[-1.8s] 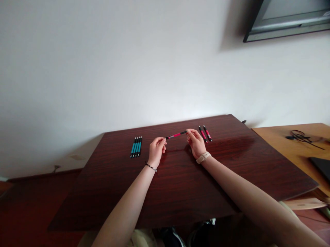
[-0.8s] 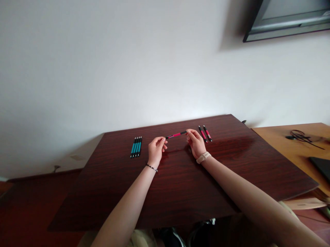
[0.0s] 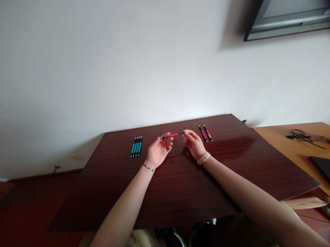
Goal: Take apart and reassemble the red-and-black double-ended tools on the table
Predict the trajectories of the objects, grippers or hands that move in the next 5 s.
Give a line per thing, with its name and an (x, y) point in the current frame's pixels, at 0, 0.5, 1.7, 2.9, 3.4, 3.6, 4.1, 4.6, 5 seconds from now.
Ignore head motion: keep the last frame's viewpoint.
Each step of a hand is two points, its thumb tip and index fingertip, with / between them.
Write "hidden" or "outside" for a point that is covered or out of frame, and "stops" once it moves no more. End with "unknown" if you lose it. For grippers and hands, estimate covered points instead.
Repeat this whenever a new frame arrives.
red and black pen: (173, 135) (173, 135) (177, 139) (176, 138) (175, 138) (175, 138) (181, 139) (199, 134) (199, 135)
left hand: (161, 137)/(168, 135) (160, 137)/(167, 135) (164, 137)/(174, 137) (175, 143)/(178, 143) (174, 143)/(174, 144) (175, 143)/(175, 145) (178, 146)/(180, 148) (180, 150)/(182, 150) (181, 150)/(183, 151)
right hand: (186, 134)/(185, 132) (185, 134)/(184, 132) (182, 136)/(180, 135) (180, 140)/(183, 128) (172, 153)/(170, 137) (173, 154)/(170, 137) (181, 155)/(176, 138) (201, 146)/(195, 134) (201, 146)/(195, 136)

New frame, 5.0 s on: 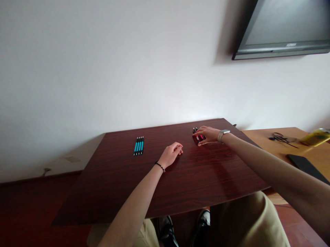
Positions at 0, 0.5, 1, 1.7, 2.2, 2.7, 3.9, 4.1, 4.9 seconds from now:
right hand: (199, 145)/(193, 136) (199, 144)/(193, 136) (200, 144)/(194, 136) (199, 144)/(194, 136) (201, 142)/(195, 132) (203, 143)/(198, 136) (203, 143)/(199, 137) (204, 142)/(199, 134) (207, 141)/(204, 137)

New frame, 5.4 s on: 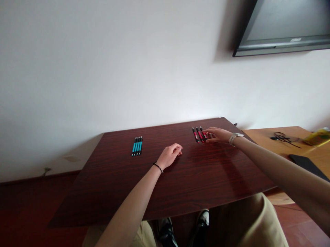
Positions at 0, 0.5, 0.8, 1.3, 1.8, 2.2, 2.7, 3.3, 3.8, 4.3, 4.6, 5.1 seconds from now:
teal and black pen barrel: (140, 146) (140, 146) (140, 146) (140, 146) (140, 146) (140, 146) (140, 146) (140, 146) (140, 146) (148, 142) (161, 138) (175, 140)
left hand: (181, 148)/(183, 150) (181, 148)/(183, 150) (181, 148)/(183, 150) (181, 148)/(183, 150) (181, 148)/(183, 150) (181, 149)/(182, 150) (146, 141)/(138, 139) (150, 142)/(135, 137) (150, 142)/(137, 135) (145, 144)/(141, 141) (154, 141)/(154, 140) (169, 145)/(167, 146)
right hand: (206, 141)/(202, 133) (207, 141)/(203, 133) (207, 141)/(203, 135) (207, 141)/(203, 132) (209, 139)/(204, 132) (208, 138)/(205, 131) (212, 133)/(210, 129) (212, 135)/(210, 129) (211, 135)/(210, 129) (212, 134)/(210, 129) (211, 133)/(211, 128) (176, 135)/(170, 136)

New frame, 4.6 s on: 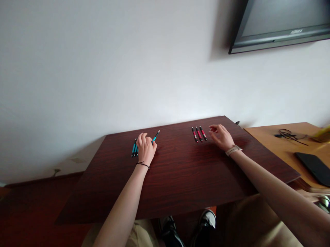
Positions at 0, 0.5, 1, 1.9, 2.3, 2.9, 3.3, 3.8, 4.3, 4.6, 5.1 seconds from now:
teal and black pen barrel: (154, 139) (165, 140) (170, 138) (173, 135) (172, 136) (171, 137) (170, 138) (169, 138) (160, 133) (159, 132) (161, 132)
left hand: (153, 142)/(152, 141) (168, 146)/(166, 146) (171, 148)/(170, 150) (165, 144)/(163, 146) (163, 142)/(163, 149) (162, 140)/(160, 149) (163, 141)/(161, 148) (163, 140)/(159, 149) (155, 138)/(151, 148) (153, 137)/(149, 148) (157, 138)/(156, 147)
right hand: (210, 133)/(209, 128) (173, 136)/(168, 137) (181, 135)/(180, 139) (185, 131)/(190, 138) (185, 132)/(189, 138) (184, 132)/(188, 138) (184, 132)/(188, 138) (183, 133)/(188, 139) (187, 130)/(192, 136) (185, 131)/(190, 137) (185, 131)/(189, 138)

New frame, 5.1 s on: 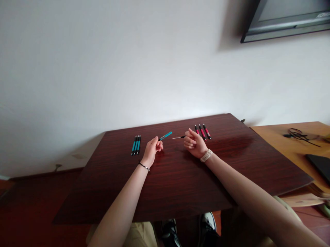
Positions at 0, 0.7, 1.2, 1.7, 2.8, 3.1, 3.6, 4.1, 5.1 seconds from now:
teal and black pen barrel: (166, 136) (166, 135) (156, 131) (158, 132) (159, 133) stops
thin white pen refill: (177, 138) (173, 142) (168, 138) (169, 139) stops
left hand: (158, 137)/(157, 146) (160, 137)/(160, 146) (151, 134)/(152, 143) (153, 135)/(153, 143) stops
right hand: (187, 130)/(192, 137) (183, 135)/(186, 139) (187, 132)/(185, 134) (183, 140)/(179, 136) (181, 142)/(182, 143) (182, 141)/(182, 141) (180, 144)/(181, 139) (179, 141)/(178, 140) (179, 142)/(177, 141)

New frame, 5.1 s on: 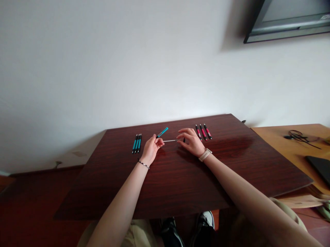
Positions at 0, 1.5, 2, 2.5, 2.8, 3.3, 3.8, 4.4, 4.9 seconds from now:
teal and black pen barrel: (162, 132) (167, 135) (168, 139) (169, 139) (170, 140) (170, 140) (173, 140) (170, 141) (170, 142)
left hand: (156, 134)/(155, 143) (160, 135)/(165, 141) (161, 138)/(165, 143) (162, 138)/(165, 143) (163, 138)/(166, 143) (163, 138)/(166, 144) (165, 137)/(168, 145) (162, 136)/(161, 148) (162, 136)/(160, 147)

